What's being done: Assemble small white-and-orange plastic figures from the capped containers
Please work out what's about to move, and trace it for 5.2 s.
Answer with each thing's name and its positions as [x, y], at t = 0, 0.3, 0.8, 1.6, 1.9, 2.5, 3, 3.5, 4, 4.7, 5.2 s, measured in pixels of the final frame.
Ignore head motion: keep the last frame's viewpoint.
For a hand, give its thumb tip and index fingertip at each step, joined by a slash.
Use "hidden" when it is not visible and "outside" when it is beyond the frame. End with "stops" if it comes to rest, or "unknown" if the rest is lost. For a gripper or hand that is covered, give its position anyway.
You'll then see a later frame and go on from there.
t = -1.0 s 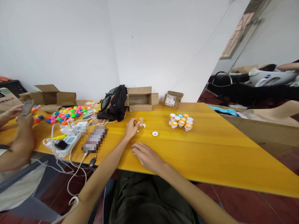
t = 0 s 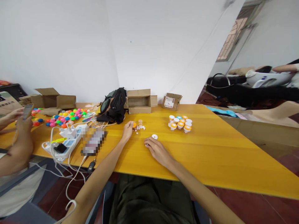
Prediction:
orange round plastic shell: [134, 125] [131, 127] [131, 128] [130, 126] [132, 127] [134, 133] stops
small white flat-headed peg: [147, 144] [151, 142] [157, 140] [156, 143] stops
left hand: [134, 120]/[136, 124] [134, 124]/[135, 124] [134, 125]/[135, 125] [131, 125]/[133, 124] [132, 126]/[135, 125] [133, 132]/[138, 132] [138, 134]/[141, 131] stops
right hand: [147, 145]/[142, 147] [149, 142]/[147, 142] [157, 139]/[155, 139] [157, 137]/[154, 139] [150, 129]/[148, 130] [139, 128]/[136, 128] [140, 128]/[137, 127] [139, 129]/[136, 127] [142, 127]/[139, 127] [137, 124]/[134, 124] [141, 127]/[136, 125]

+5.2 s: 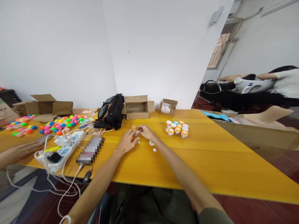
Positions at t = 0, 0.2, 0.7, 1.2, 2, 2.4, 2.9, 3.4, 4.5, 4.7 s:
orange round plastic shell: [134, 139] [133, 138] [134, 139] [137, 138] [141, 135] stops
white round shell with centre hole: [152, 142] [152, 142] [152, 142] [152, 142] [152, 142] [151, 141] [147, 140] [142, 140] [135, 136] [135, 137]
left hand: [137, 138]/[138, 136] [135, 139]/[137, 136] [134, 141]/[134, 139] [138, 140]/[138, 136] [134, 141]/[139, 138] [136, 142]/[138, 143] [137, 143]/[139, 144] [137, 141]/[142, 140] [134, 139]/[138, 136] [135, 139]/[139, 138]
right hand: [139, 133]/[134, 131] [139, 133]/[136, 131] [140, 136]/[139, 135] [136, 137]/[135, 138] [147, 135]/[146, 136] [149, 144]/[148, 141] [145, 142]/[144, 140] [143, 140]/[142, 139] [144, 139]/[140, 139] [147, 140]/[145, 141]

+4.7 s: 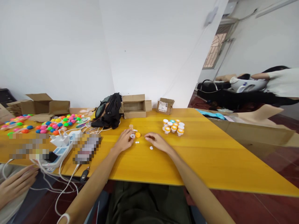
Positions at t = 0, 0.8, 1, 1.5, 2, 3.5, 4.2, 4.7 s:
small white flat-headed peg: [151, 147] [150, 145] [148, 143] [142, 138] [142, 140] stops
left hand: [133, 138]/[136, 136] [138, 143]/[138, 144] [139, 141]/[138, 143] [138, 139]/[138, 137] [143, 141]/[143, 141] [141, 141]/[143, 143] [139, 141]/[139, 143] [132, 140]/[134, 141]
right hand: [144, 139]/[142, 140] [148, 145]/[149, 146] [146, 144]/[146, 145] [140, 138]/[142, 139] [140, 139]/[144, 139] [140, 141]/[142, 141] [141, 139]/[141, 139] [141, 142]/[141, 142]

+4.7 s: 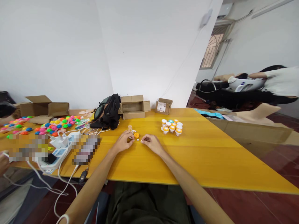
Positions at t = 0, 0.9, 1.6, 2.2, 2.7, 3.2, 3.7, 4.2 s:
left hand: [131, 140]/[133, 142] [134, 141]/[136, 142] [134, 141]/[135, 142] [133, 139]/[135, 142] [130, 140]/[133, 142] [130, 138]/[133, 137] [128, 137]/[130, 139] [128, 136]/[132, 135]
right hand: [140, 142]/[141, 142] [140, 144]/[139, 145] [140, 144]/[138, 146] [140, 144]/[138, 145] [139, 145]/[137, 145] [138, 144]/[137, 145] [140, 138]/[135, 139] [138, 137]/[135, 137]

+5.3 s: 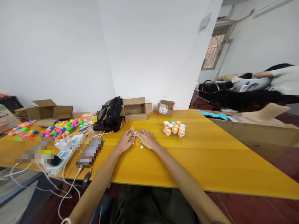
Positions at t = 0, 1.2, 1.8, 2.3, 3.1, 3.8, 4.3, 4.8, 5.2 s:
small white flat-headed peg: [142, 147] [142, 147] [142, 147] [142, 147] [142, 147] [142, 147] [141, 148] [134, 143] [134, 143]
left hand: [133, 138]/[135, 134] [131, 139]/[134, 136] [135, 141]/[136, 136] [135, 140]/[135, 133] [133, 138]/[137, 134] [133, 139]/[139, 139] [131, 136]/[135, 135] [132, 136]/[136, 135] [139, 148]/[138, 133]
right hand: [136, 136]/[134, 136] [138, 139]/[136, 138] [139, 140]/[138, 137] [139, 140]/[138, 136] [139, 141]/[138, 136] [138, 142]/[137, 143] [139, 150]/[139, 147] [137, 140]/[135, 139] [137, 143]/[135, 135]

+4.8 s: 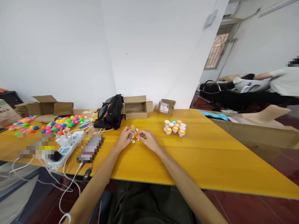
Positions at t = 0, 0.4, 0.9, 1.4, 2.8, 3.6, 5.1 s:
white-and-orange capped container: [169, 131] [169, 131] [169, 131] [169, 131] [169, 131] [169, 131] [162, 131]
left hand: [132, 134]/[136, 133] [139, 146]/[138, 131] [137, 142]/[136, 130] [138, 143]/[135, 130] [131, 135]/[133, 135] [132, 137]/[134, 134] [129, 136]/[132, 135]
right hand: [137, 138]/[135, 137] [137, 141]/[135, 133] [134, 139]/[132, 132] [136, 134]/[132, 130] [134, 139]/[131, 134] [134, 138]/[130, 133] [161, 133]/[159, 131]

